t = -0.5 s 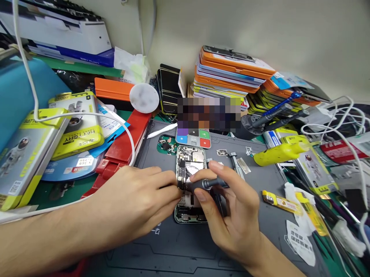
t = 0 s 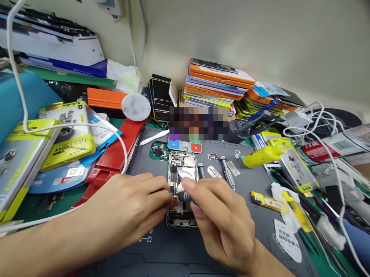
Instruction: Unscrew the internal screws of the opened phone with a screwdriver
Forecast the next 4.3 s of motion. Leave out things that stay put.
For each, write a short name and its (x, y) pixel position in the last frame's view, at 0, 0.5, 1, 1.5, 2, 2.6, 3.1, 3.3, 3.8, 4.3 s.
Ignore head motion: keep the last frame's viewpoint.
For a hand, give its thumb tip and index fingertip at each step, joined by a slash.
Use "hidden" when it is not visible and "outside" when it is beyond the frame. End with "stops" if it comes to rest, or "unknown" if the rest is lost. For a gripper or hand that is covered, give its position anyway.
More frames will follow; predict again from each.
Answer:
grey precision screwdriver: (184, 197) (187, 196) (188, 197) (187, 195) (187, 196) (222, 177) (214, 179) stops
right hand: (199, 202)/(184, 181) (201, 201)/(187, 181) (196, 202)/(185, 181) (195, 201)/(186, 179) (195, 202)/(186, 180) (223, 180)/(240, 149) (216, 181)/(223, 151) stops

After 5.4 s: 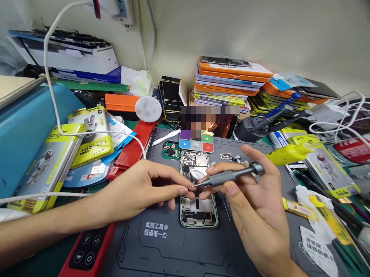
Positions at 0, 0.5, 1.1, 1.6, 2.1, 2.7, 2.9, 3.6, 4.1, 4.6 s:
left hand: (189, 189)/(197, 193) (190, 191)/(197, 194) (190, 191)/(194, 196) (192, 193)/(195, 196) (193, 194)/(196, 199) (190, 194)/(196, 198) (192, 195)/(197, 200) (191, 197)/(195, 201) (191, 194)/(196, 201) (189, 192)/(196, 200)
right hand: (229, 179)/(234, 149) (229, 178)/(234, 149) (229, 178)/(234, 148) (230, 177)/(232, 149) (229, 178)/(230, 149) (227, 176)/(227, 149) stops

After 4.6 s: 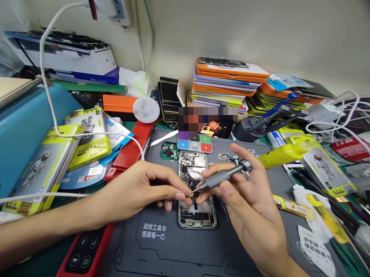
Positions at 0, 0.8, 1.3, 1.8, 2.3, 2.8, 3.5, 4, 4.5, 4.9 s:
grey precision screwdriver: (220, 178) (219, 178) (219, 178) (233, 164) (206, 189) (199, 186) (192, 195) (190, 196) (190, 198) (216, 185)
left hand: (187, 192)/(194, 200) (190, 198)/(194, 202) (190, 198)/(192, 204) (180, 163)/(188, 184) (165, 141)/(160, 180) (168, 142)/(164, 185) (170, 149)/(166, 189) (180, 160)/(167, 198) (181, 163)/(167, 201) (185, 203)/(169, 220)
right hand: (224, 178)/(223, 149) (224, 175)/(224, 148) (222, 176)/(222, 148) (236, 162)/(239, 136) (200, 196)/(214, 160) (197, 196)/(200, 163) (208, 201)/(190, 182) (209, 206)/(191, 183) (204, 205)/(189, 183) (217, 191)/(229, 158)

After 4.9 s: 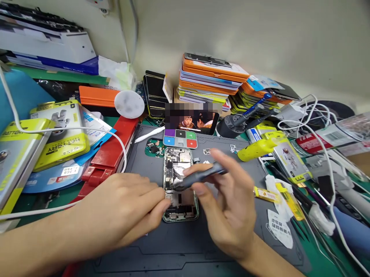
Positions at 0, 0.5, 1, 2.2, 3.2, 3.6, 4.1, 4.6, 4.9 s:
grey precision screwdriver: (197, 178) (231, 152) (225, 159) (228, 168) (201, 185) (214, 176) (210, 164) (209, 176) (209, 176)
grey precision screwdriver: (197, 163) (197, 163) (197, 163) (197, 163) (197, 163) (197, 163) (197, 163) (200, 183) (205, 173)
left hand: (168, 197)/(152, 215) (166, 222)/(166, 204) (169, 222)/(157, 212) (158, 185)/(158, 188) (157, 189)/(149, 201) (157, 187)/(153, 200) (173, 223)/(177, 211) (171, 216)/(174, 206) (166, 215)/(175, 204)
right hand: (198, 184)/(208, 152) (227, 154)/(218, 137) (221, 157)/(222, 135) (222, 170)/(247, 133) (201, 189)/(207, 156) (216, 167)/(219, 138) (207, 163)/(205, 152) (192, 173)/(201, 172) (208, 163)/(209, 166)

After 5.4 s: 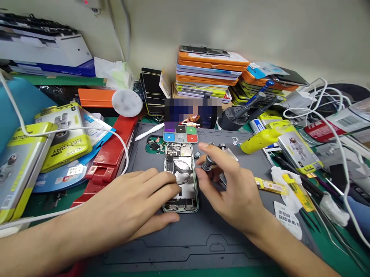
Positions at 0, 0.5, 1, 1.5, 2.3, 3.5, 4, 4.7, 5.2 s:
grey precision screwdriver: (212, 164) (204, 187) (193, 187) (183, 197) hidden (187, 200) (188, 198) (202, 184) (198, 182)
left hand: (177, 209)/(178, 191) (168, 197)/(170, 197) (174, 198)/(174, 192) (172, 196)/(171, 197) (169, 198)/(161, 203) (168, 196)/(171, 198) (172, 202)/(177, 197) (168, 194)/(168, 197) (168, 197)/(168, 198)
right hand: (202, 168)/(201, 147) (197, 196)/(201, 166) (190, 195)/(189, 170) (175, 204)/(174, 183) (184, 220)/(176, 189) (193, 211)/(179, 185) (192, 207)/(185, 181) (201, 190)/(202, 163) (198, 190)/(197, 163)

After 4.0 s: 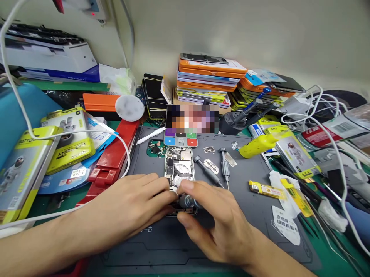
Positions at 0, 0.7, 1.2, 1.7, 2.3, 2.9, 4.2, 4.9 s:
grey precision screwdriver: (187, 202) (201, 188) (197, 187) (207, 193) (200, 196) (192, 209) (189, 215) (189, 209)
left hand: (172, 205)/(176, 200) (168, 198)/(168, 200) (168, 200)/(168, 202) (170, 201)/(169, 203) (160, 194)/(156, 208) (163, 200)/(163, 208) (167, 199)/(165, 204) (169, 196)/(165, 203)
right hand: (191, 211)/(184, 185) (200, 194)/(201, 168) (197, 194)/(196, 168) (205, 194)/(206, 171) (197, 201)/(197, 179) (189, 219)/(186, 200) (183, 229)/(184, 201) (195, 222)/(182, 196)

